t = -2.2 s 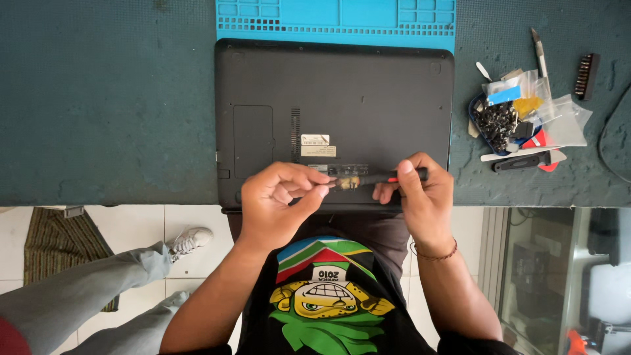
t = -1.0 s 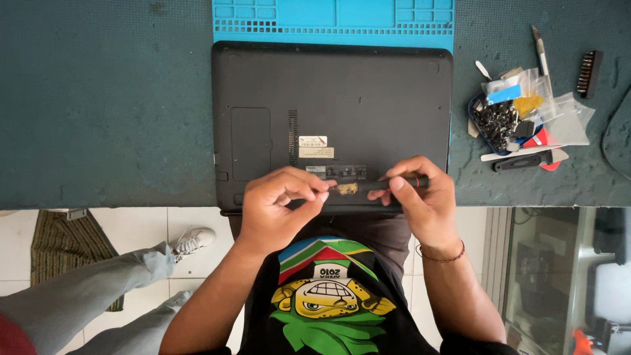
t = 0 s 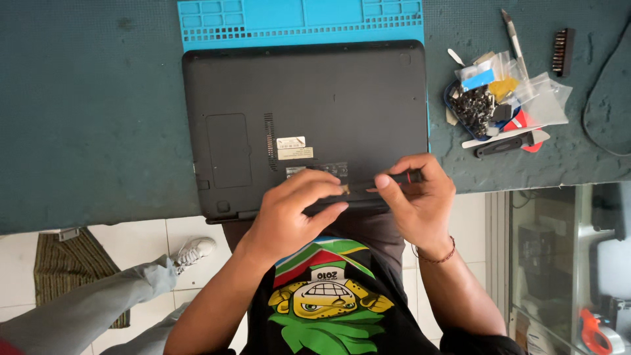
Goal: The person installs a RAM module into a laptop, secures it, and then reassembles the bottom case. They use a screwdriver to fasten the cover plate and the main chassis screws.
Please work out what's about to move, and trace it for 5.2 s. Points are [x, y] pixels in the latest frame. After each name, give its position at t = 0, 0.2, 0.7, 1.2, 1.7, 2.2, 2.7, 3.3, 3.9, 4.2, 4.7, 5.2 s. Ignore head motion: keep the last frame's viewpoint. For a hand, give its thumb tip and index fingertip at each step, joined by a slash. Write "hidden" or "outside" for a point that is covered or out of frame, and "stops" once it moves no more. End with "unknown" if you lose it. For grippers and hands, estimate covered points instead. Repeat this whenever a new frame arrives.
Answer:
black and red screwdriver: [380, 183] [386, 180] [390, 161] [400, 159] [402, 163] [406, 173] [405, 178] [425, 177] [431, 176] [467, 172] [482, 198] [481, 205]
left hand: [344, 200]/[345, 191] [343, 196]/[343, 179] [351, 196]/[351, 173] [355, 186]/[360, 176] [368, 179]/[370, 179] [371, 178]/[374, 173] [376, 171]/[372, 170] [364, 183]/[357, 185] [376, 180]/[370, 185] [416, 195]/[409, 157] [426, 206]/[433, 185] [422, 203]/[442, 174]
right hand: [380, 176]/[394, 172] [394, 171]/[408, 169] [400, 151]/[420, 120] [407, 151]/[427, 124] [404, 157]/[424, 147] [397, 164]/[424, 168] [390, 164]/[416, 176] [440, 163]/[461, 168] [441, 167]/[456, 165] [476, 164]/[510, 155] [472, 192]/[499, 187] [464, 199]/[471, 195]

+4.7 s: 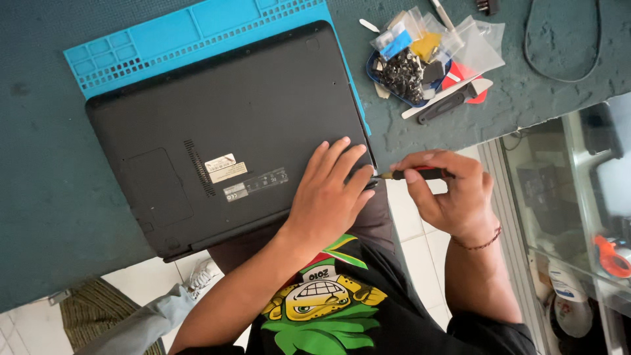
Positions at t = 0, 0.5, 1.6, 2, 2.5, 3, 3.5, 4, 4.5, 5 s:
black and red screwdriver: [415, 174] [405, 186] [393, 185] [388, 176] [385, 197] [394, 169] [399, 178] [398, 178] [399, 175] [401, 173]
left hand: [371, 191]/[369, 169] [370, 187]/[377, 156] [378, 184]/[374, 150] [375, 184]/[369, 143] [379, 198]/[369, 142] [375, 189]/[371, 147] stops
right hand: [405, 169]/[428, 158] [388, 183]/[392, 178] [388, 188]/[372, 172] [380, 178]/[397, 179] [367, 203]/[380, 187] [367, 154]/[402, 173] [384, 177]/[417, 178] [381, 177]/[424, 182] [393, 166]/[409, 174] [390, 166]/[410, 170]

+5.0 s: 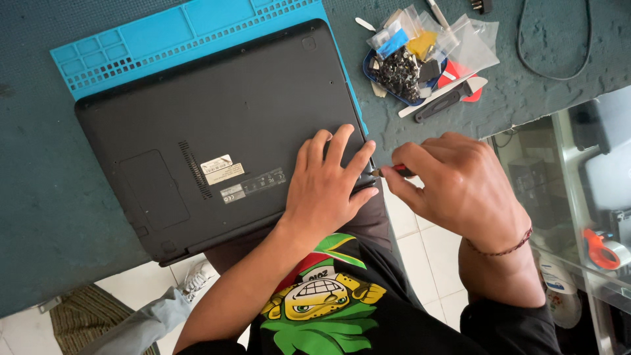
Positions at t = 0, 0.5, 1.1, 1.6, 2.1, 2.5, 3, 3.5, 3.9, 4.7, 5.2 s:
black and red screwdriver: [400, 171] [390, 177] [394, 176] [392, 180] [394, 177] [404, 170] [358, 163] [308, 182] [303, 191] [306, 179] [258, 194]
left hand: [374, 187]/[369, 144] [373, 188]/[370, 145] [371, 188]/[369, 145] [373, 188]/[369, 145] [372, 188]/[369, 145] [375, 195]/[367, 156] [312, 201]/[300, 184] [271, 191]/[270, 188] [260, 200]/[264, 196] [223, 201]/[207, 182] [208, 220]/[200, 209]
right hand: [389, 164]/[409, 167] [384, 178]/[402, 178] [378, 173]/[413, 174] [383, 183]/[396, 178] [381, 180]/[409, 173] [399, 172]/[407, 163] [372, 156]/[375, 150] [312, 173]/[322, 170] [308, 183]/[319, 184] [322, 164]/[324, 167] [278, 179]/[281, 176]

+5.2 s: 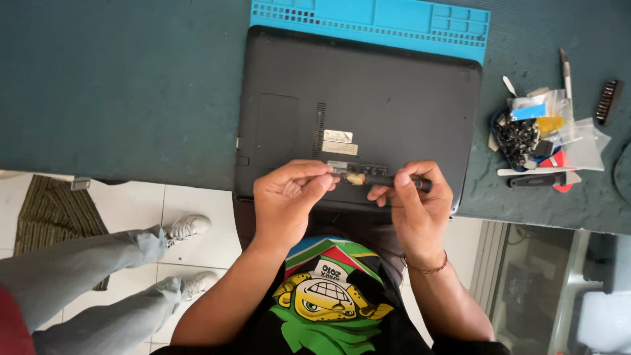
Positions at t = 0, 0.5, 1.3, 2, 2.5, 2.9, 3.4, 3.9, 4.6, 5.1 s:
black and red screwdriver: [383, 180] [366, 190] hidden hidden hidden [224, 194] hidden hidden hidden hidden
left hand: [330, 181]/[326, 169] [313, 202]/[305, 185] [178, 233]/[234, 179] [215, 199]/[224, 188] [224, 193]/[223, 191] [226, 195]/[224, 189] [231, 199]/[223, 179] [227, 198]/[226, 176] [229, 198]/[225, 179] [224, 195]/[224, 187]
right hand: [403, 176]/[403, 175] [378, 179]/[382, 184] [230, 188]/[200, 156] [225, 193]/[173, 196] [226, 193]/[172, 201] [205, 204]/[177, 195] [197, 200]/[227, 200] [214, 185]/[222, 208] [197, 218]/[207, 188] [209, 212]/[203, 190]

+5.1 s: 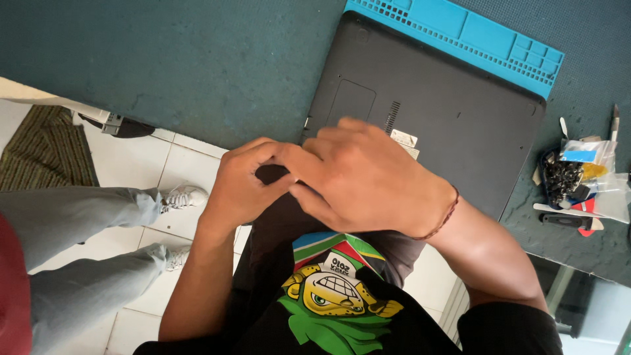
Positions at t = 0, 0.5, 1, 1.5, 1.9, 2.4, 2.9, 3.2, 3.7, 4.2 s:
left hand: [291, 170]/[293, 162] [293, 173]/[301, 151] [293, 174]/[296, 153] [294, 172]/[295, 158] [294, 174]/[300, 148] [292, 172]/[295, 158] [291, 173]/[298, 151] stops
right hand: [295, 183]/[296, 160] [316, 164]/[314, 175] [301, 171]/[305, 159] [289, 163]/[312, 164] [321, 161]/[308, 167] [283, 173]/[310, 160] [287, 177]/[292, 159] [277, 175]/[303, 159] [288, 183]/[294, 161] [316, 176]/[301, 172]

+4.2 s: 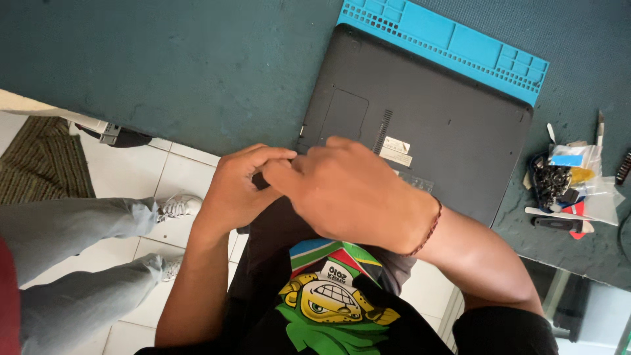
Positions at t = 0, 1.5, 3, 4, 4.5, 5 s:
black and red screwdriver: hidden hidden hidden hidden [431, 190] [440, 224]
left hand: [289, 179]/[295, 156] [280, 180]/[293, 165] [282, 178]/[295, 157] [289, 183]/[298, 156] [302, 162]/[317, 154] [425, 222]/[431, 216]
right hand: [311, 183]/[295, 179] [276, 182]/[296, 166] [302, 179]/[299, 179] [295, 184]/[309, 181] [435, 196]/[444, 189] [443, 227]/[452, 236]

